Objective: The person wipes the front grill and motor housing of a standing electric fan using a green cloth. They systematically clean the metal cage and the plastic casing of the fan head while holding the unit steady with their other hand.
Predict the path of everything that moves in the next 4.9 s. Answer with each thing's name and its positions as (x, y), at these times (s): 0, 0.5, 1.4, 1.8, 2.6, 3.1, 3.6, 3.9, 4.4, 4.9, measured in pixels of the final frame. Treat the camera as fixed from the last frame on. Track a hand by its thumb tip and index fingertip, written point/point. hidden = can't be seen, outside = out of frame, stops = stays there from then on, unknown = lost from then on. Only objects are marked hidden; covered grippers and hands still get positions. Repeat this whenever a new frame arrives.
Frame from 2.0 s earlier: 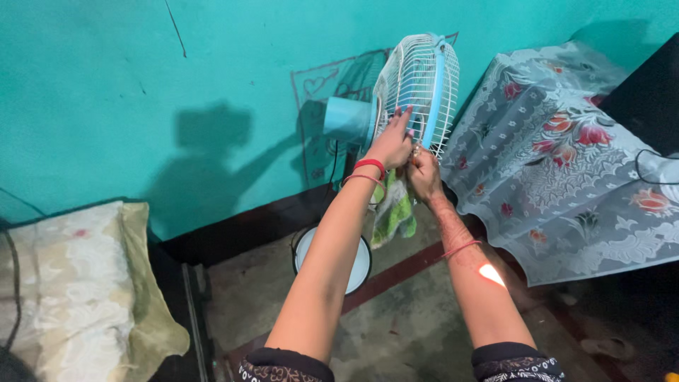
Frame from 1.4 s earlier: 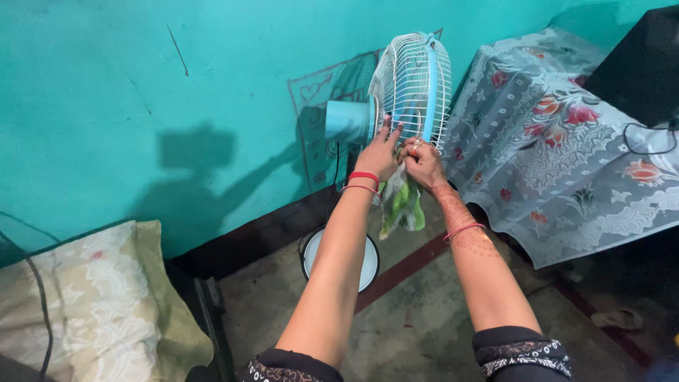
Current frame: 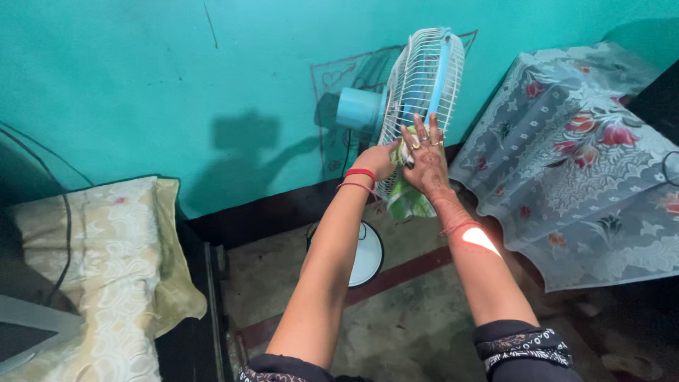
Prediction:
green and white cloth: (405, 183) (414, 190) (398, 159) (393, 166) (377, 155) (384, 155) (392, 176) (402, 188) (454, 217) (451, 196)
blue and white pedestal fan: (403, 106) (403, 117) (410, 109) (411, 117) (408, 113) (405, 115) (409, 120) (404, 121) (396, 128) (402, 127)
left hand: (389, 162)/(397, 140) (377, 176)/(388, 148) (365, 144)/(369, 146) (366, 139)/(365, 145) (339, 141)/(342, 143) (344, 142)/(355, 150) (325, 120)/(335, 122) (326, 115)/(337, 117) (369, 131)/(372, 126) (404, 147)/(402, 135)
right hand: (405, 165)/(399, 129) (416, 182)/(411, 153) (391, 160)/(391, 126) (385, 164)/(385, 141) (369, 164)/(363, 154) (377, 168)/(378, 158) (383, 194)/(386, 192) (383, 205)/(386, 206) (444, 209)/(444, 196) (478, 183)/(486, 158)

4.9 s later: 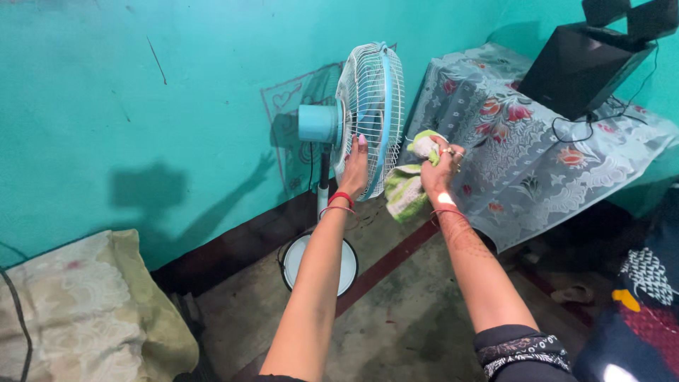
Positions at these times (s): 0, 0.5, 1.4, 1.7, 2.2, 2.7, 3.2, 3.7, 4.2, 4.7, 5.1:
green and white cloth: (412, 178) (399, 162) (367, 170) (339, 186) (337, 181) (332, 182) (329, 186) (317, 187) (312, 187) (327, 185) (323, 186)
blue and white pedestal fan: (355, 125) (355, 116) (357, 118) (353, 115) (362, 120) (360, 114) (354, 111) (358, 112) (359, 114) (358, 113) (361, 107)
left hand: (362, 143)/(355, 133) (356, 162)/(339, 152) (323, 167)/(310, 164) (316, 170)/(307, 169) (327, 162)/(320, 157) (327, 162)/(319, 152) (325, 158)/(315, 148) (330, 157)/(318, 147) (333, 147)/(323, 137) (328, 147)/(311, 128) (329, 145)/(318, 129)
right hand: (431, 162)/(433, 139) (406, 151)/(417, 124) (350, 186)/(338, 172) (338, 209)/(329, 199) (329, 211)/(322, 202) (327, 201)/(320, 192) (322, 197)/(321, 182) (318, 189)/(321, 177) (320, 188)/(322, 176) (333, 181)/(336, 169) (328, 182)/(327, 168)

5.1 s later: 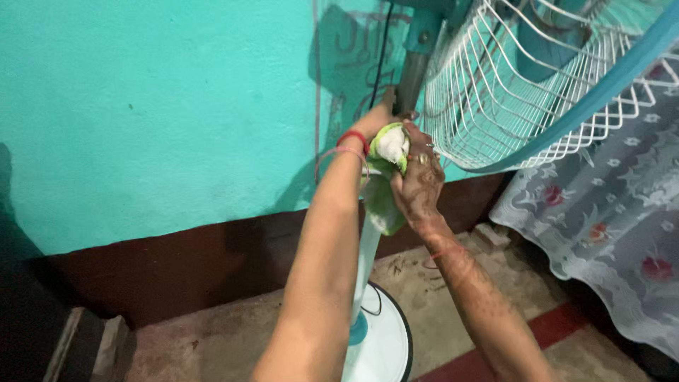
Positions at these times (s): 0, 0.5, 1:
green and white cloth: (386, 170) (371, 79) (393, 61)
blue and white pedestal fan: (493, 48) (478, 50) (478, 57)
left hand: (411, 119)/(398, 91) (388, 136)/(391, 124) (380, 128)/(391, 118)
right hand: (398, 165)/(405, 128) (362, 98)/(355, 69) (372, 87)/(369, 47)

